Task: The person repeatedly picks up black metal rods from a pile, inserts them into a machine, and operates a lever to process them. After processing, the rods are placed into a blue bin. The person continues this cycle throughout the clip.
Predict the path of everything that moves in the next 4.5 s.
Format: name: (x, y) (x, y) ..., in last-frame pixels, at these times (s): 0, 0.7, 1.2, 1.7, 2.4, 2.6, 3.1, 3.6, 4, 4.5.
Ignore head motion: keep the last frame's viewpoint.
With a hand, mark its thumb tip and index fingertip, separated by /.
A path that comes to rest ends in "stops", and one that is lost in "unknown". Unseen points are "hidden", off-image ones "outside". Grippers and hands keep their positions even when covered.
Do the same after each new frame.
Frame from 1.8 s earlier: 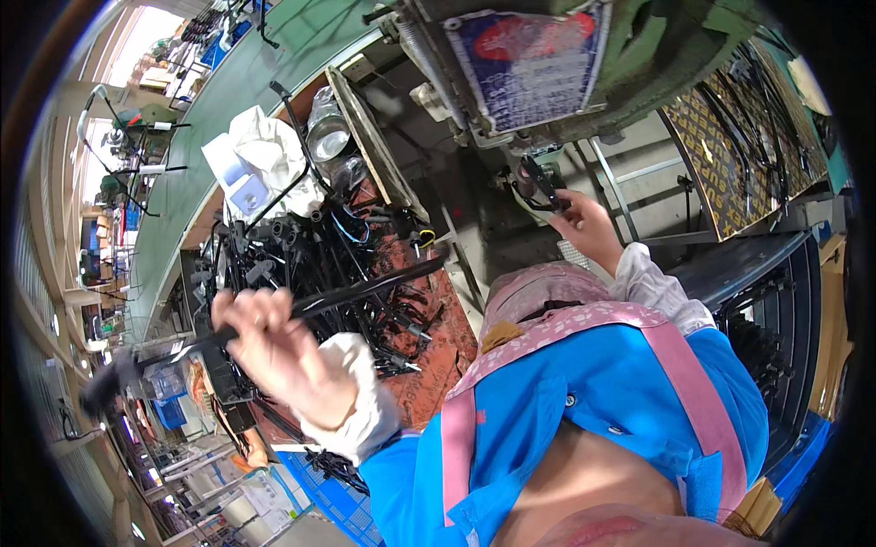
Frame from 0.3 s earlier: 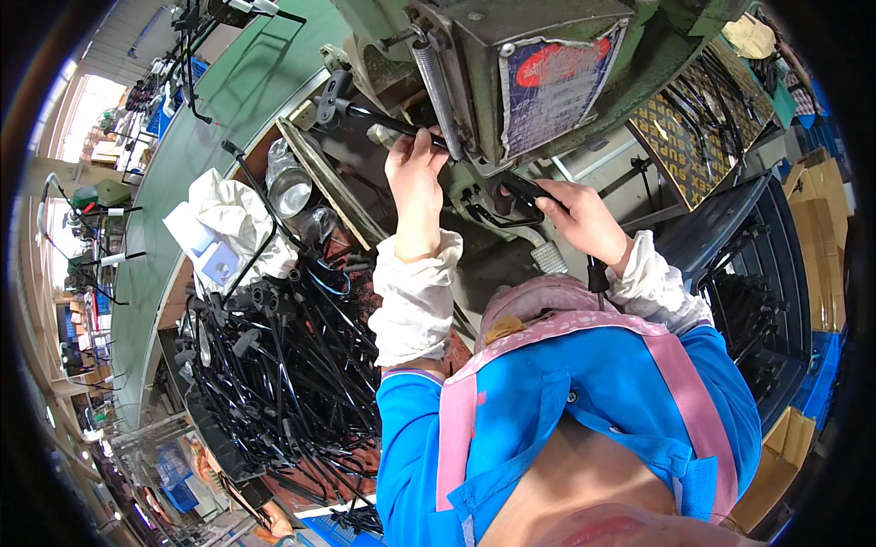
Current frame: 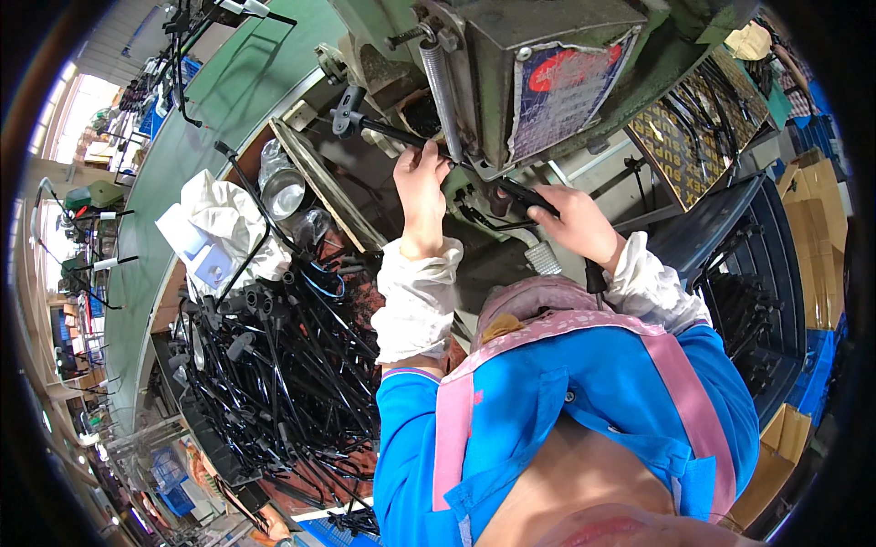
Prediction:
black rod with T-shaped plastic head: (458, 160) (457, 161) (450, 142) (447, 220) (451, 204) (450, 203) (452, 201) (455, 201) (454, 205) (446, 222)
black U-shaped metal brace: (495, 224) (512, 232) (514, 217) hidden hidden hidden hidden hidden hidden hidden
left hand: (428, 141)/(433, 149) (429, 145)/(433, 151) (433, 132)/(435, 130) (433, 122)/(436, 118) (444, 105)/(444, 103) (434, 109)/(432, 102) (455, 118)/(458, 116) (446, 108)/(445, 104) (433, 111)/(430, 98) (501, 174)/(491, 144)
right hand: (536, 212)/(536, 195) (531, 208)/(545, 202) (539, 204)/(556, 198) (548, 265)/(553, 247) (556, 250)/(554, 233) (550, 249)/(548, 229) (548, 249)/(548, 231) (549, 247)/(549, 229) (552, 253)/(550, 232) (553, 261)/(550, 236)

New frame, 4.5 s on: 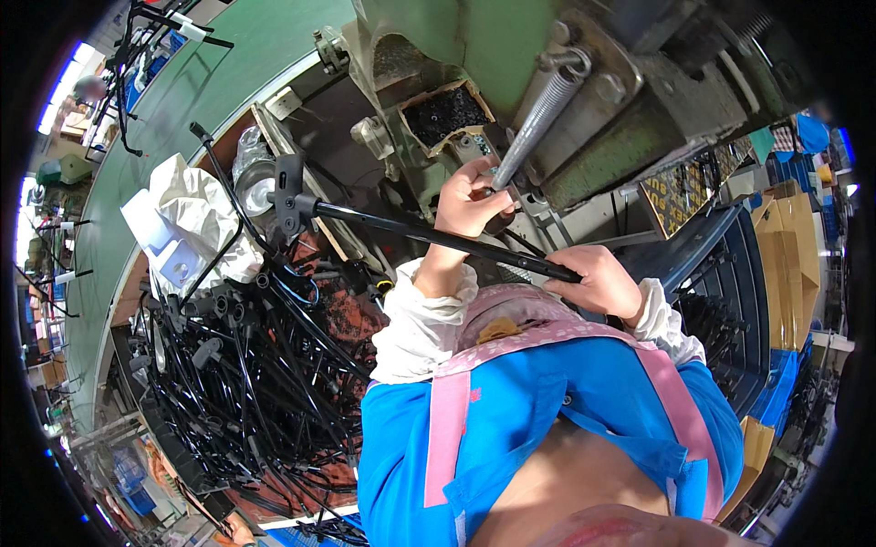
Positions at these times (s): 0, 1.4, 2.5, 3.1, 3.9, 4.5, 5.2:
black rod with T-shaped plastic head: (445, 239) (447, 167) (446, 164) (486, 230) hidden hidden hidden
black U-shaped metal brace: hidden hidden hidden (569, 286) (531, 266) (518, 272) (516, 268)
left hand: (506, 194)/(497, 161) (442, 153)/(443, 155) (448, 156)/(445, 159) (528, 251)/(520, 241) (425, 137)/(427, 139) (443, 122)/(442, 123) (430, 114)/(432, 108)
right hand: (552, 288)/(551, 263) (521, 218)/(517, 198) (523, 226)/(536, 220) (599, 248)/(583, 230) (591, 246)/(593, 241) (587, 247)/(592, 236) (580, 244)/(582, 236)

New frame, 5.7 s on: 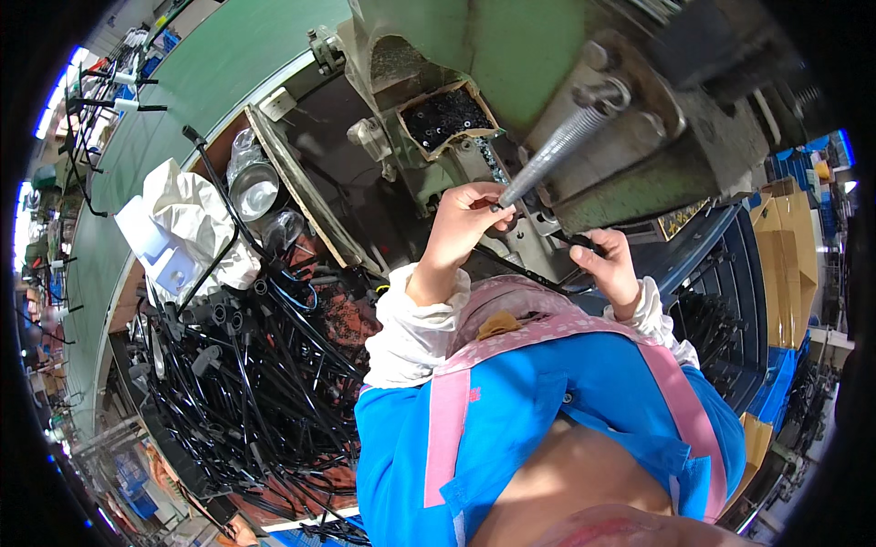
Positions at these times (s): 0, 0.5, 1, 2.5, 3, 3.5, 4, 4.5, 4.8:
black U-shaped metal brace: (537, 278) (537, 276) (522, 271) (525, 253) (526, 246) (501, 252) (501, 252) (512, 259) (505, 252)
black rod with T-shaped plastic head: hidden hidden hidden (637, 108) (654, 136) (590, 271) (523, 236) (499, 203) (487, 200)
left hand: (512, 204)/(516, 201) (507, 207)/(509, 210) (493, 232)/(490, 225) (494, 249)/(493, 240) (497, 246)/(486, 238) (545, 282)/(540, 268) (446, 233)/(443, 218) (427, 193)/(425, 184) (409, 193)/(407, 185)
right hand: (571, 252)/(566, 243) (558, 231)/(549, 231) (532, 232)/(526, 238) (661, 130)/(662, 126) (696, 170)/(698, 158) (637, 257)/(641, 245) (585, 251)/(584, 232) (556, 219)/(553, 196) (542, 218)/(544, 199)

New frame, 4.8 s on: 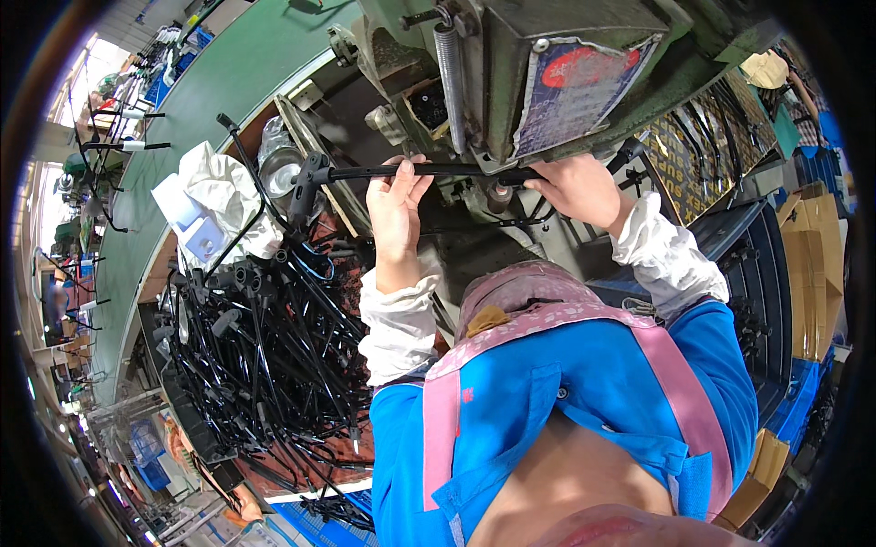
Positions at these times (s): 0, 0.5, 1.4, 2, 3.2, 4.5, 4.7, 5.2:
black rod with T-shaped plastic head: hidden hidden hidden (417, 236) (408, 208) hidden hidden hidden
black U-shaped metal brace: (504, 224) (498, 230) (490, 233) hidden (507, 254) (498, 227) (489, 233) (481, 235)
black rod with T-shaped plastic head: (479, 170) (481, 177) (475, 163) (485, 202) (489, 202) (477, 157) stops
left hand: (405, 163)/(406, 157) (416, 165)/(415, 162) (414, 147)/(417, 148) (440, 142)/(438, 136) (497, 170)/(501, 165) (439, 137)/(443, 132) (441, 138)/(444, 132) (447, 147)/(448, 143)
right hand: (535, 187)/(538, 171) (537, 197)/(556, 182) (541, 195)/(561, 181) (553, 252)/(559, 254) (554, 264)/(554, 236) (525, 195)/(537, 183) (525, 194)/(538, 184) (521, 196)/(539, 193)

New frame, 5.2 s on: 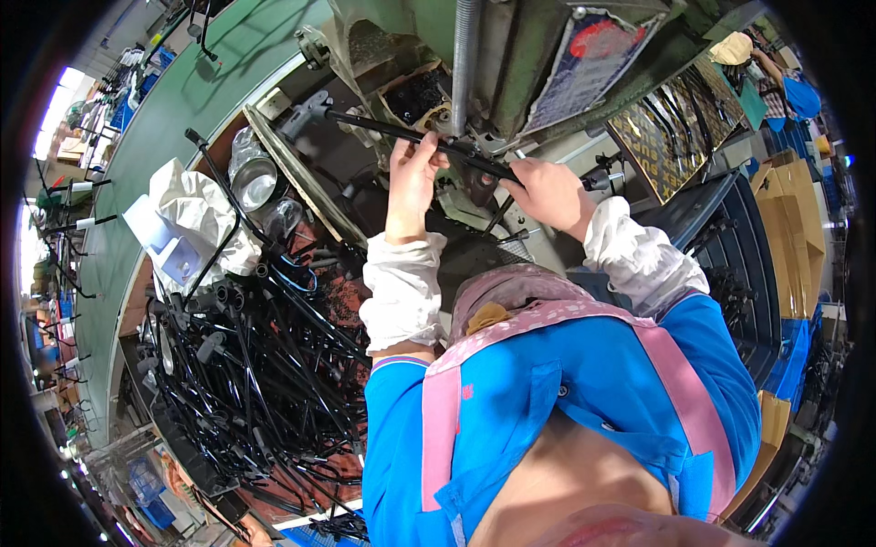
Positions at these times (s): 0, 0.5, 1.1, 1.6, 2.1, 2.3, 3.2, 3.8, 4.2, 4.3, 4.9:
black rod with T-shaped plastic head: hidden hidden (420, 201) (505, 241) (604, 294) (560, 283) (695, 250) (689, 254) hidden hidden hidden
black U-shaped metal brace: (468, 228) (480, 226) (469, 221) (544, 259) (622, 305) (685, 324) (700, 310) (707, 299) hidden hidden hidden
black rod with T-shaped plastic head: (463, 153) (463, 151) (455, 153) (495, 178) (622, 297) (691, 314) (729, 336) (737, 328) hidden hidden hidden
left hand: (428, 142)/(429, 138) (431, 135)/(434, 136) (420, 210)/(422, 209) (453, 244)/(447, 243) (489, 304)/(490, 303) (526, 300)/(524, 300) (697, 263)/(690, 241) (692, 276)/(689, 259) (650, 290)/(646, 281) (626, 292)/(621, 285) (437, 315)/(431, 310)
right hand: (507, 185)/(524, 180) (507, 184)/(525, 178) (501, 185)/(521, 178) (518, 212)/(535, 206) (660, 333)/(663, 319) (710, 348)/(714, 338) (717, 340)/(710, 345) (722, 338)/(714, 345) (693, 327)/(695, 333) (705, 312)/(707, 315) (525, 136)/(523, 129)

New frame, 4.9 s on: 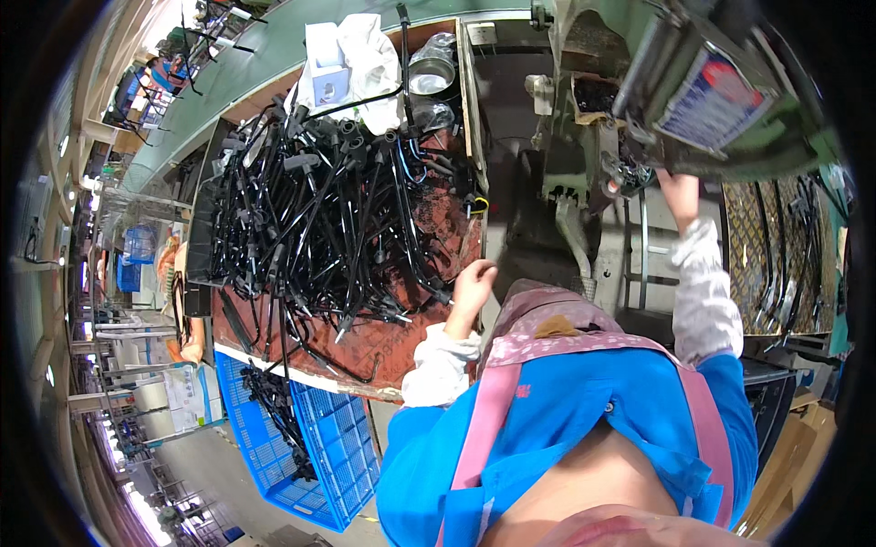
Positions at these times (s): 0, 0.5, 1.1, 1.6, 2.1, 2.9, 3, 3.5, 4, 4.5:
black rod with gray plastic sleeve: (318, 219) (318, 219) (318, 219) (318, 219) (305, 224) (306, 282) (306, 282) (306, 282) (306, 282) (315, 285)
left hand: (495, 271)/(492, 266) (478, 275)/(478, 271) (433, 257)/(432, 253) (324, 253)/(322, 248) (313, 227)/(301, 221) (303, 208)/(278, 207) (309, 212)/(282, 207) (335, 286)/(330, 282) (356, 265)/(346, 266) (296, 224)/(286, 222)
right hand: (657, 181)/(659, 177) (601, 100)/(607, 99) (610, 93)/(610, 88) (609, 94)/(612, 90) (619, 94)/(630, 100) (630, 99)/(635, 96) (629, 94)/(635, 94) (633, 87)/(635, 83) (665, 140)/(664, 135) (661, 174)/(656, 176)

